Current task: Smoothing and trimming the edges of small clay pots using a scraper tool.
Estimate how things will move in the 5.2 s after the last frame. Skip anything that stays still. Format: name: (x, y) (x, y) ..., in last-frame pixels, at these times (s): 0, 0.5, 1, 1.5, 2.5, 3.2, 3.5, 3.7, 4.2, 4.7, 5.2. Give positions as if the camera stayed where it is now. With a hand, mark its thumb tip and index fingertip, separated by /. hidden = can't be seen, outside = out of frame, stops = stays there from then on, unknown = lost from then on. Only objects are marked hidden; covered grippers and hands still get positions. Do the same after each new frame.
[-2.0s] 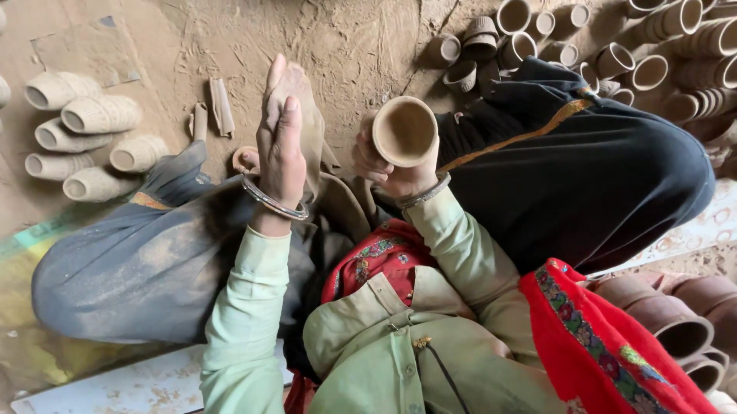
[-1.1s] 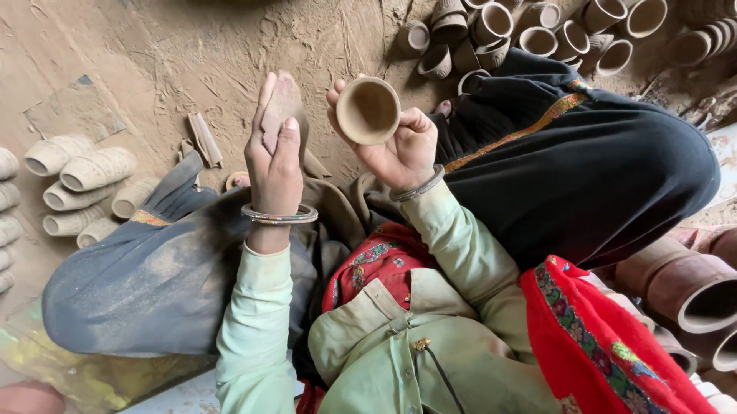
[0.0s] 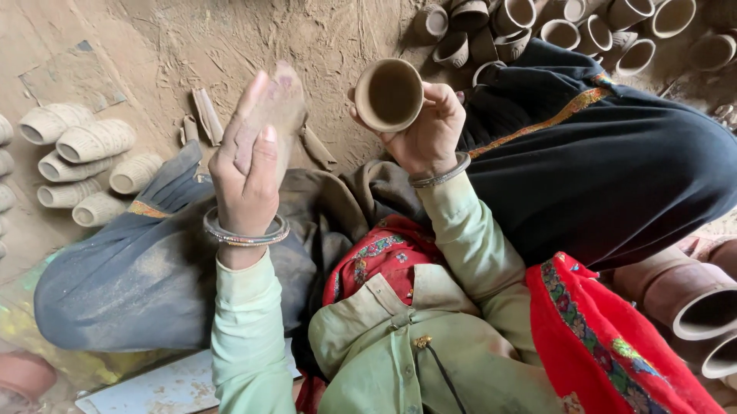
small patterned clay cup: (389, 95) (397, 118) (387, 118) (383, 116) (404, 114) (379, 123) (362, 158) (356, 155) hidden hidden hidden
gray sandpaper sheet: (276, 115) (292, 142) (322, 164) (310, 149) (289, 146) (306, 142) (296, 175) (312, 172) (324, 136) (335, 136) hidden
left hand: (265, 125)/(257, 81) (369, 178)/(386, 143) (382, 166)/(389, 132) (371, 156)/(381, 131) (267, 130)/(284, 111) (321, 151)/(280, 96) (388, 207)/(435, 184) (410, 209)/(446, 186) (320, 97)/(319, 65) (319, 93)/(335, 74) (479, 135)/(483, 83)
right hand: (428, 84)/(385, 69) (429, 89)/(385, 89) (409, 96)/(378, 99) (403, 89)/(373, 96) (433, 76)/(391, 83) (385, 93)/(347, 117) (368, 116)/(335, 126) (359, 132)/(332, 136) (339, 140)/(333, 127) (334, 153)/(336, 135) (430, 99)/(439, 80)

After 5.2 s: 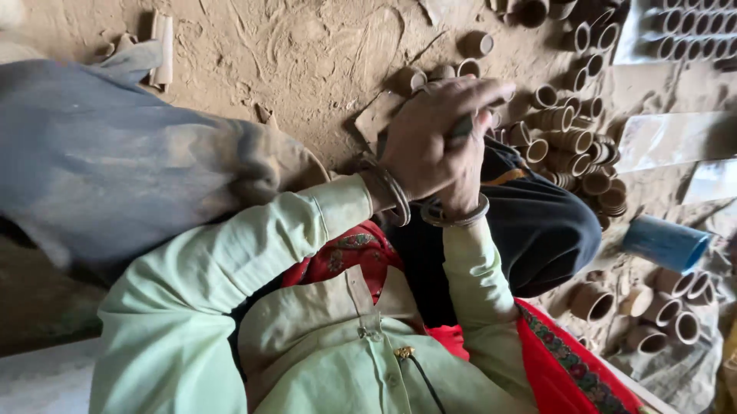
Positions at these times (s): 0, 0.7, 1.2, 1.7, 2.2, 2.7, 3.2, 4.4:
small patterned clay cup: hidden hidden (522, 68) (463, 78) (489, 59) (484, 84) (483, 90) (531, 134)
gray sandpaper sheet: hidden hidden (361, 102) (393, 84) (400, 107) (429, 62) (418, 118) (422, 102)
left hand: (496, 140)/(515, 102) (446, 72)/(467, 56) (374, 14)/outside (371, 24)/outside (365, 40)/(406, 9) (405, 34)/outside (424, 54)/outside (419, 120)/(450, 55)
right hand: (443, 115)/(447, 106) (446, 123)/(435, 105) (483, 98)/(525, 46) (472, 90)/(484, 59) (495, 104)/(570, 20) (447, 126)/(487, 99) (447, 132)/(523, 92) (592, 102)/(528, 100)

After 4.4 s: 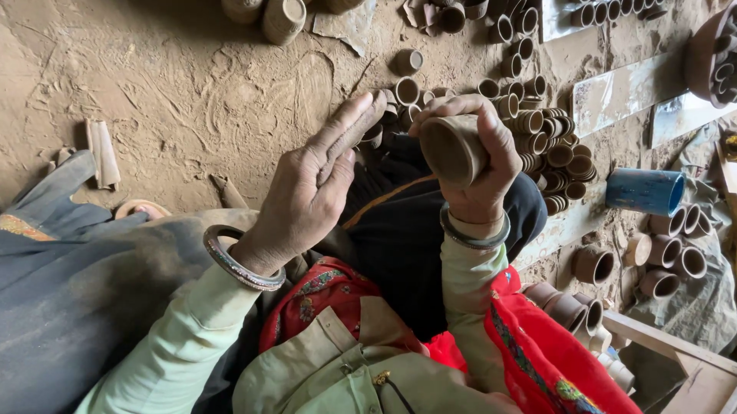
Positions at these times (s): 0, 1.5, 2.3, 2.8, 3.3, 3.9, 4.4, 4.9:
small patterned clay cup: (454, 149) (444, 126) (455, 135) (438, 118) (458, 136) (434, 136) (415, 124) (414, 124)
gray sandpaper sheet: (351, 138) (342, 104) (335, 123) (307, 132) (300, 136) (312, 131) (378, 153) (381, 150)
left hand: (352, 155)/(368, 93) (411, 157)/(426, 132) (337, 140)/(343, 92) (362, 148)/(372, 97) (353, 152)/(376, 91) (399, 181)/(425, 152) (409, 184)/(422, 148) (408, 179)/(418, 150)
right hand: (496, 116)/(445, 121) (424, 116)/(462, 95) (494, 90)/(453, 102) (481, 95)/(421, 83) (492, 98)/(425, 99) (485, 112)/(425, 102) (393, 120)/(449, 83) (403, 115)/(450, 85)

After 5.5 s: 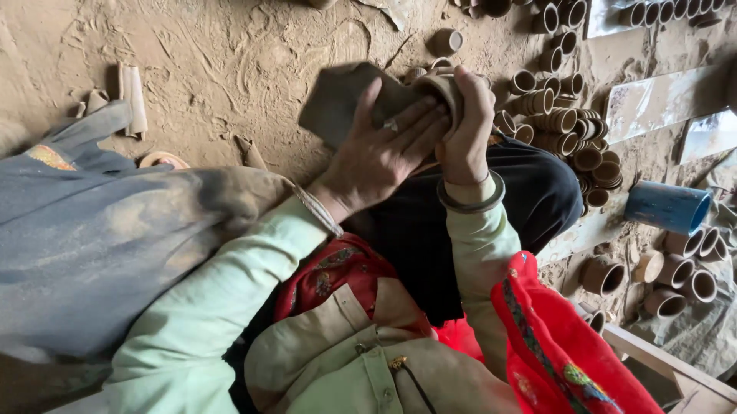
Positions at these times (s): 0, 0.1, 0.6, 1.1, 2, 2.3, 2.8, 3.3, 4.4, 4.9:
small patterned clay cup: (441, 101) (456, 100) (430, 91) (455, 102) (453, 100) (430, 99) (447, 105) (470, 115) (419, 109) (412, 112)
gray sandpaper sheet: (351, 103) (352, 69) (347, 110) (354, 71) (421, 124) (400, 113) (357, 85) (312, 60) (367, 90) (372, 98)
left hand: (432, 147)/(442, 124) (413, 114)/(448, 98) (426, 135)/(435, 105) (421, 124)/(449, 102) (442, 143)/(454, 119) (431, 132)/(439, 111) (426, 130)/(444, 107) (313, 37)/(322, 7) (376, 100)/(389, 75) (387, 110)/(393, 69)
right hand: (476, 78)/(444, 74) (486, 69)/(458, 64) (459, 60)/(423, 62) (484, 75)/(458, 70) (443, 84)/(490, 63) (445, 87)/(452, 40) (471, 64)/(438, 76) (491, 77)/(450, 88) (450, 102)/(419, 75) (448, 103)/(415, 86)

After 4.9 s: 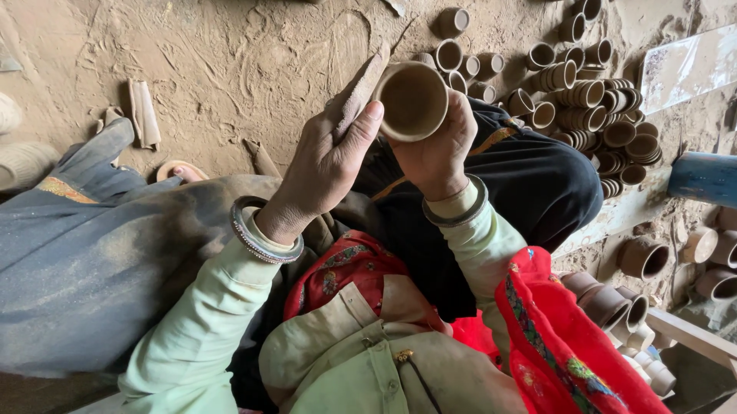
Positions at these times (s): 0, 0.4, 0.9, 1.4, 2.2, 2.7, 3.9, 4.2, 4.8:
small patterned clay cup: (411, 101) (404, 135) (412, 132) (420, 130) (402, 83) (398, 85) (394, 91) (391, 95) (385, 104)
gray sandpaper sheet: (359, 94) (317, 103) (351, 111) (327, 47) (354, 97) (351, 66) (358, 63) (313, 88) (322, 89)
left hand: (375, 107)/(381, 60) (402, 119)/(377, 39) (445, 154)/(447, 91) (323, 59)/(338, 11) (334, 72)/(390, 68) (329, 68)/(357, 39) (352, 79)/(391, 46) (412, 99)/(413, 38) (411, 91)/(412, 20)
right hand: (450, 89)/(412, 74) (377, 128)/(386, 99) (393, 118)/(392, 98) (440, 82)/(390, 112) (449, 83)/(425, 79) (446, 68)/(401, 59) (385, 133)/(387, 103) (387, 123)/(384, 115) (418, 113)/(385, 116)

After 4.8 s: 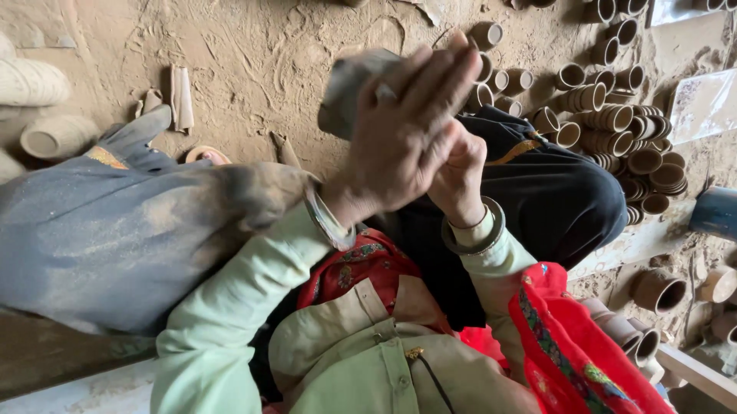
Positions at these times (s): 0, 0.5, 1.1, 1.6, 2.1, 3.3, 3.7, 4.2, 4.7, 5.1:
small patterned clay cup: (420, 109) (415, 115) (438, 112) (430, 107) (443, 99) hidden hidden (406, 121) (404, 131) (425, 117)
gray sandpaper sheet: (363, 90) (386, 71) (355, 108) (390, 87) (358, 113) (371, 106) (383, 113) (371, 61) (372, 34) (394, 101)
left hand: (449, 98)/(457, 31) (360, 52)/(405, 21) (429, 129)/(433, 79) (417, 102)/(416, 62) (439, 144)/(429, 93) (453, 126)/(442, 51) (457, 148)/(448, 76) (410, 74)/(421, 15) (377, 38)/outside (376, 55)/(413, 29)
right hand: (451, 121)/(418, 121) (426, 153)/(427, 125) (415, 129)/(420, 110) (421, 131)/(422, 124) (429, 116)/(435, 102) (426, 148)/(435, 112) (445, 130)/(430, 116) (388, 153)/(391, 129) (415, 171)/(419, 137) (432, 149)/(429, 108)

